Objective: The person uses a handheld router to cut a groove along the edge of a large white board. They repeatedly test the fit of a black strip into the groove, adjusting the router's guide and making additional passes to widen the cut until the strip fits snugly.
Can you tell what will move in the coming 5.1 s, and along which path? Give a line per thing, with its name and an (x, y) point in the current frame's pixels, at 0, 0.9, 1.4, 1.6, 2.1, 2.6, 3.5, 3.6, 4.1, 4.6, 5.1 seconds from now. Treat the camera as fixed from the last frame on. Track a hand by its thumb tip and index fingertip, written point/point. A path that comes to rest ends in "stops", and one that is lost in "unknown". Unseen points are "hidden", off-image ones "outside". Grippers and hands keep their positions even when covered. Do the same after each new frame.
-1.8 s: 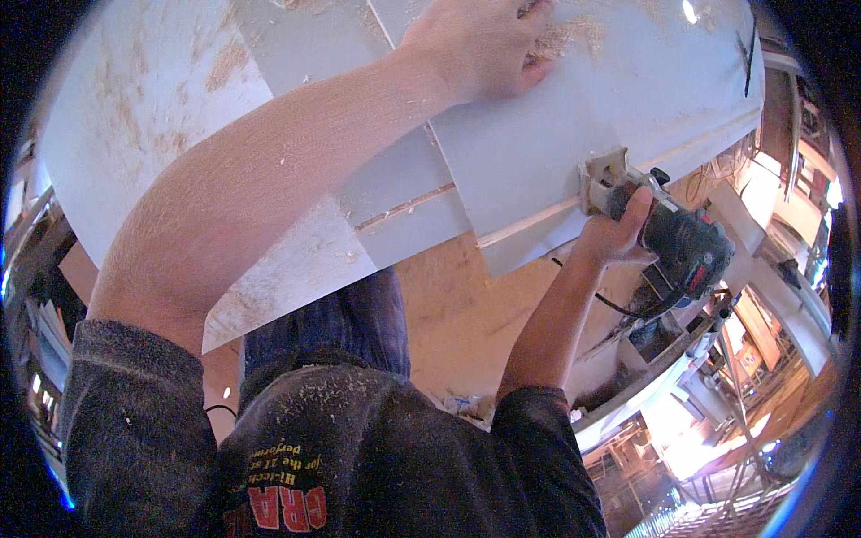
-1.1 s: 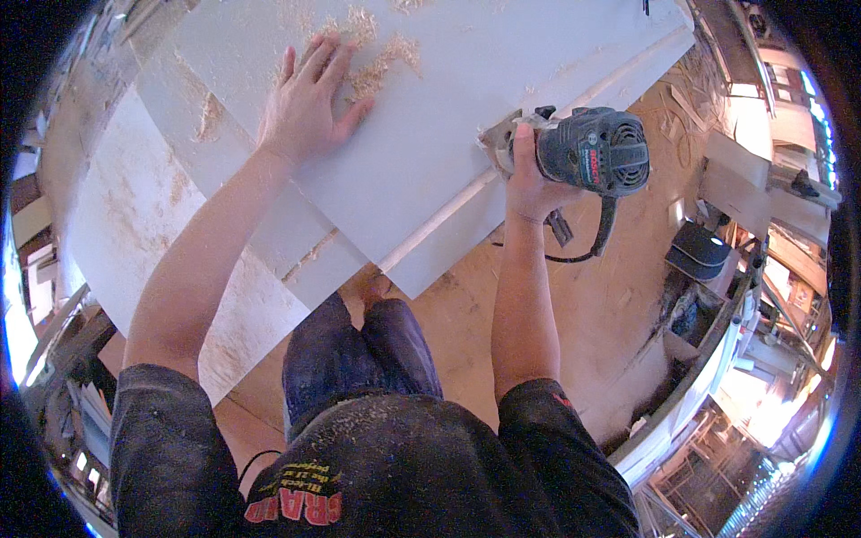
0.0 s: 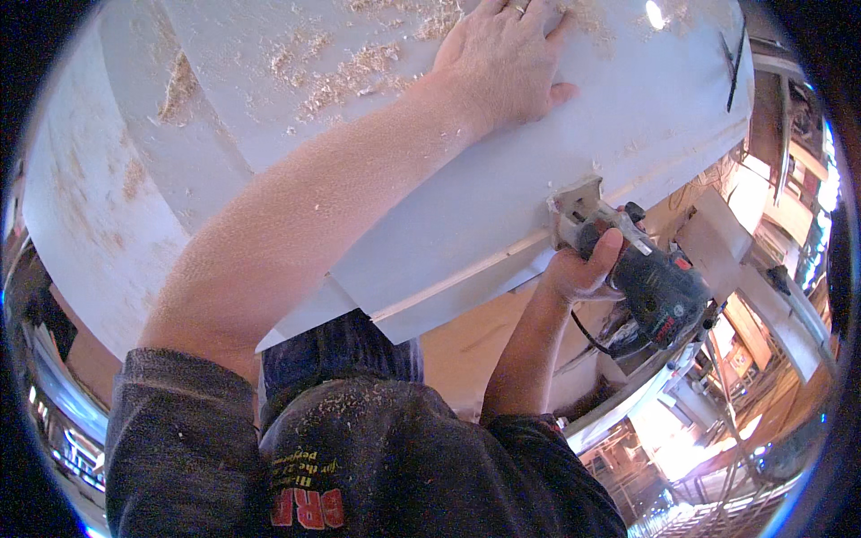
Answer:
handheld trim router with wooden guide: (639, 273) (694, 224) (714, 192) (720, 182) (727, 172) (712, 160) (717, 168) (726, 167) (751, 152) (755, 145) (749, 138)
left hand: (569, 75)/(563, 1) (577, 82)/(573, 8) (562, 85)/(564, 3) (549, 76)/(565, 1) (537, 81)/(570, 4) (658, 61)/(659, 13) (649, 80)/(662, 31) (649, 81)/(662, 32) (657, 85)/(666, 35) (656, 84)/(664, 35) (685, 60)/(695, 23)
right hand: (618, 233)/(645, 232) (676, 188)/(690, 196) (701, 160)/(705, 166) (708, 150)/(718, 157) (715, 144)/(731, 160) (702, 134)/(708, 135) (700, 129)/(718, 131) (705, 128)/(722, 130) (740, 127)/(746, 133) (747, 123)/(755, 132) (740, 116)/(749, 127)

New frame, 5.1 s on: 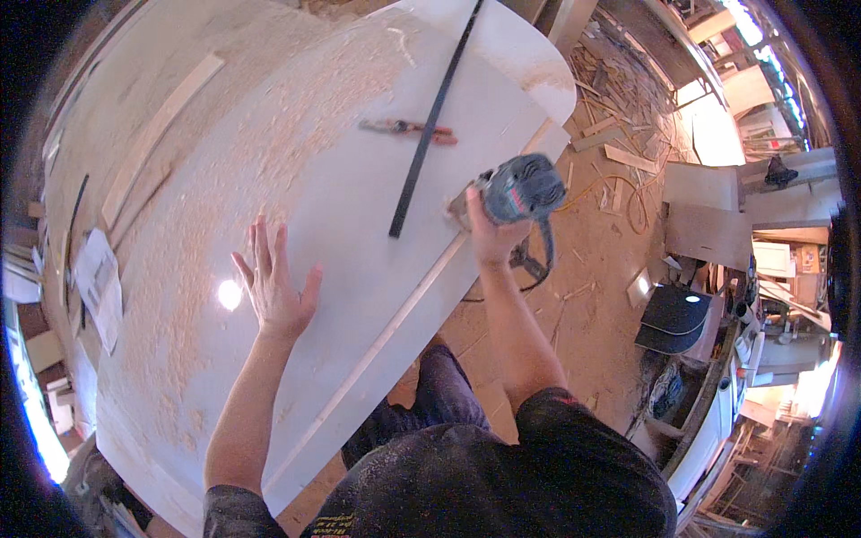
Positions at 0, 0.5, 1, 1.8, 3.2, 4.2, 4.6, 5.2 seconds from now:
handheld trim router with wooden guide: (511, 192) (501, 228) (545, 188) (561, 150) (578, 114) (587, 104) (586, 100) (605, 105)
left hand: (312, 266)/(279, 226) (348, 198)/(320, 165) (352, 199)/(328, 161) (356, 198)/(334, 152) (346, 207)/(331, 158) (348, 202)/(331, 158) (348, 202)/(330, 158) (343, 208)/(325, 164)
right hand: (469, 190)/(501, 176) (449, 214)/(480, 192) (501, 177)/(526, 164) (530, 144)/(552, 140) (551, 107)/(572, 98) (563, 96)/(575, 97) (562, 92)/(573, 93) (583, 94)/(595, 98)

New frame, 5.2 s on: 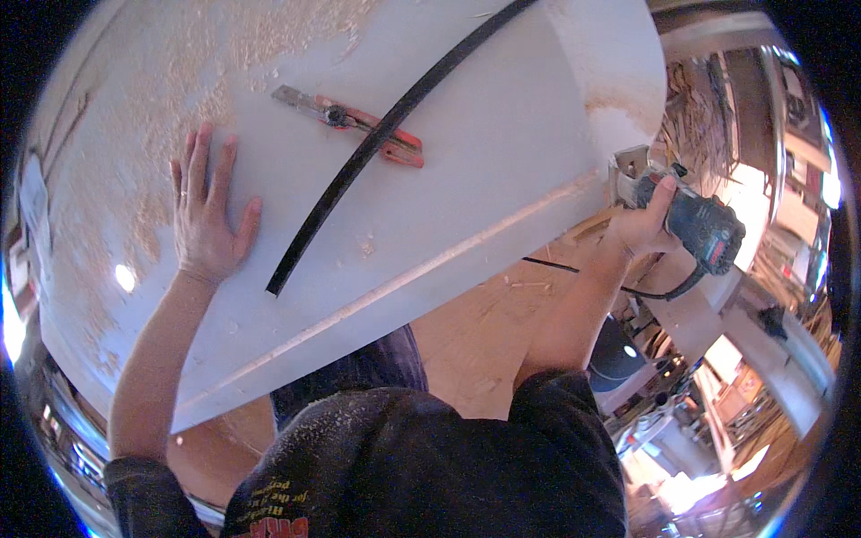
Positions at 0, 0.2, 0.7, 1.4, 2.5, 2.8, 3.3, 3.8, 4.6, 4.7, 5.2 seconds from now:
handheld trim router with wooden guide: (686, 215) (700, 328) (515, 475) outside (696, 447) (747, 458) (781, 155) outside outside stops
long black strip: (393, 121) (393, 121) (393, 121) (393, 121) (393, 121) (500, 37) outside (86, 232) (147, 344) (142, 353) (383, 404)
left hand: (251, 194)/(232, 134) (253, 183)/(230, 128) (443, 530)/(458, 533) (392, 534)/outside (341, 224)/(277, 186) (340, 191)/(310, 167) (312, 272)/(292, 259) (285, 360)/(276, 357) (289, 399)/(281, 391) (281, 407)/(271, 399) (315, 413)/(299, 405)
right hand: (673, 181)/(682, 191) (681, 258)/(695, 268) (470, 412)/(514, 381) (434, 462)/(412, 414) (695, 362)/(705, 330) (771, 373)/(778, 327) (764, 105)/(749, 70) outside outside (646, 22)/(602, 14) (418, 361)/(358, 366)

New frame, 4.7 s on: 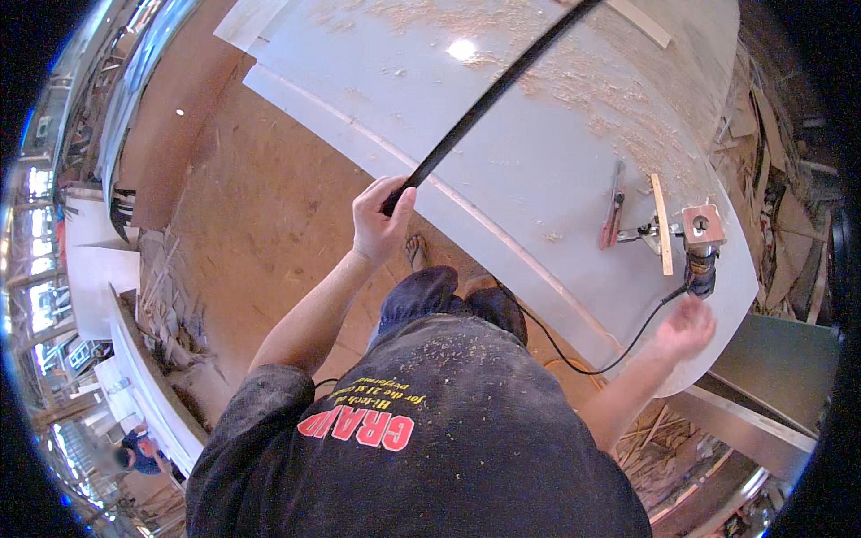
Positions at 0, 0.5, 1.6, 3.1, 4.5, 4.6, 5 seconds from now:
long black strip: (504, 83) (551, 270) (512, 232) (498, 222) (512, 236) (526, 244) (522, 245)
left hand: (413, 191)/(412, 182) (417, 222)/(416, 207) (393, 136)/(377, 145) (404, 144)/(402, 156) (459, 199)/(454, 203) (481, 220)/(477, 224) (506, 227)/(490, 232)
right hand: (718, 317)/(706, 300) (539, 276)/(550, 235) (515, 246)/(510, 220) (421, 167)/(428, 89) (510, 248)/(532, 171) (529, 263)/(554, 191) (534, 262)/(552, 183)

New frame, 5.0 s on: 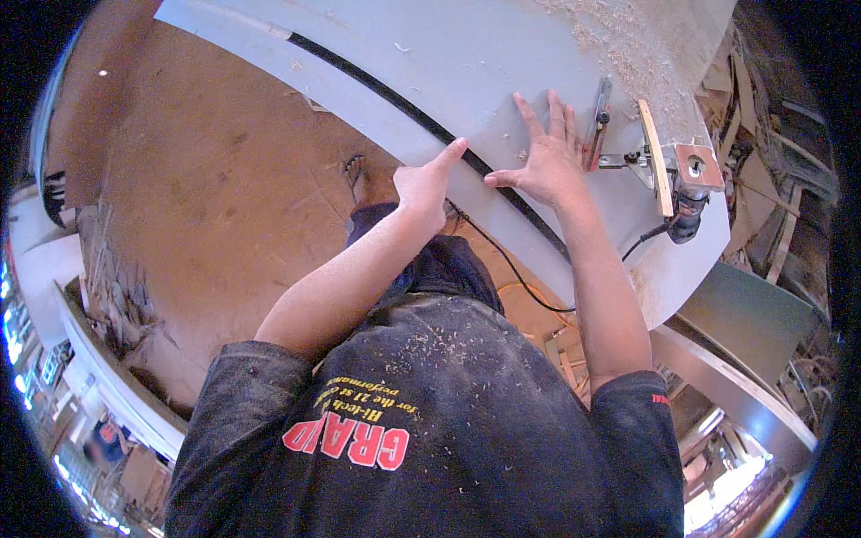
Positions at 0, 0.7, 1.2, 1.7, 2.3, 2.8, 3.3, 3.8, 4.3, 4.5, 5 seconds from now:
long black strip: (478, 164) (477, 162) (530, 216) (519, 195) (521, 201) (516, 198) (496, 178) (592, 128) (689, 223) (698, 227) (698, 221)
left hand: (461, 143)/(439, 149) (459, 143)/(438, 149) (535, 214)/(511, 211) (535, 204)/(508, 198) (533, 203)/(504, 198) (485, 195)/(487, 198) (483, 190)/(478, 187) (507, 186)/(477, 188) (496, 175)/(466, 164) (430, 179)/(419, 179) (349, 207)/(350, 214)
right hand: (495, 185)/(520, 95) (489, 183)/(528, 114) (606, 286)/(621, 279) (544, 223)/(586, 165) (553, 224)/(593, 172) (593, 292)/(605, 289) (605, 304)/(612, 302) (644, 336)/(645, 330) (643, 294)/(654, 289) (655, 286)/(670, 281) (713, 187)/(700, 148)

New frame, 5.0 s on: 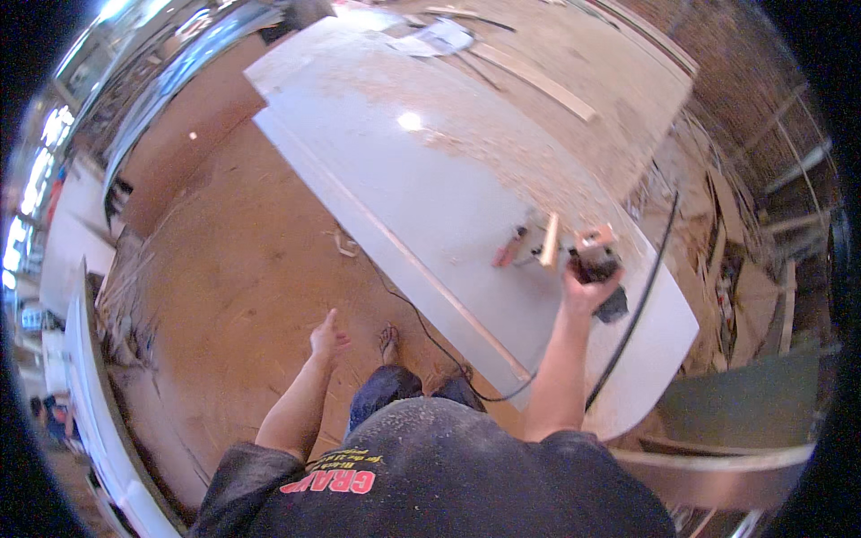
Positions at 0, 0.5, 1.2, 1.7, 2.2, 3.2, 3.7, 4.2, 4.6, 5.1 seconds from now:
handheld trim router with wooden guide: (596, 266) (622, 343) (609, 430) (605, 445) (519, 457) (200, 171) (201, 75) (236, 1) (176, 49) (155, 87)
large white grooved board: (437, 202) (426, 186) (453, 159) (455, 140) (473, 119) stops
left hand: (334, 310)/(336, 323) (377, 235)/(383, 246) (393, 180)/(396, 190) (416, 160)/(415, 169) (347, 237)/(336, 245) (230, 248)/(231, 251) (211, 233)/(210, 237) (211, 171)/(211, 175) (222, 135)/(220, 136) (266, 67)/(264, 69)
right hand: (624, 268)/(608, 243) (648, 363)/(641, 335) (625, 459)/(628, 417) (620, 473)/(634, 450) (535, 469)/(564, 455) (151, 159)/(160, 181) (208, 44)/(206, 61) outside (183, 34)/(183, 37) (145, 78)/(145, 84)

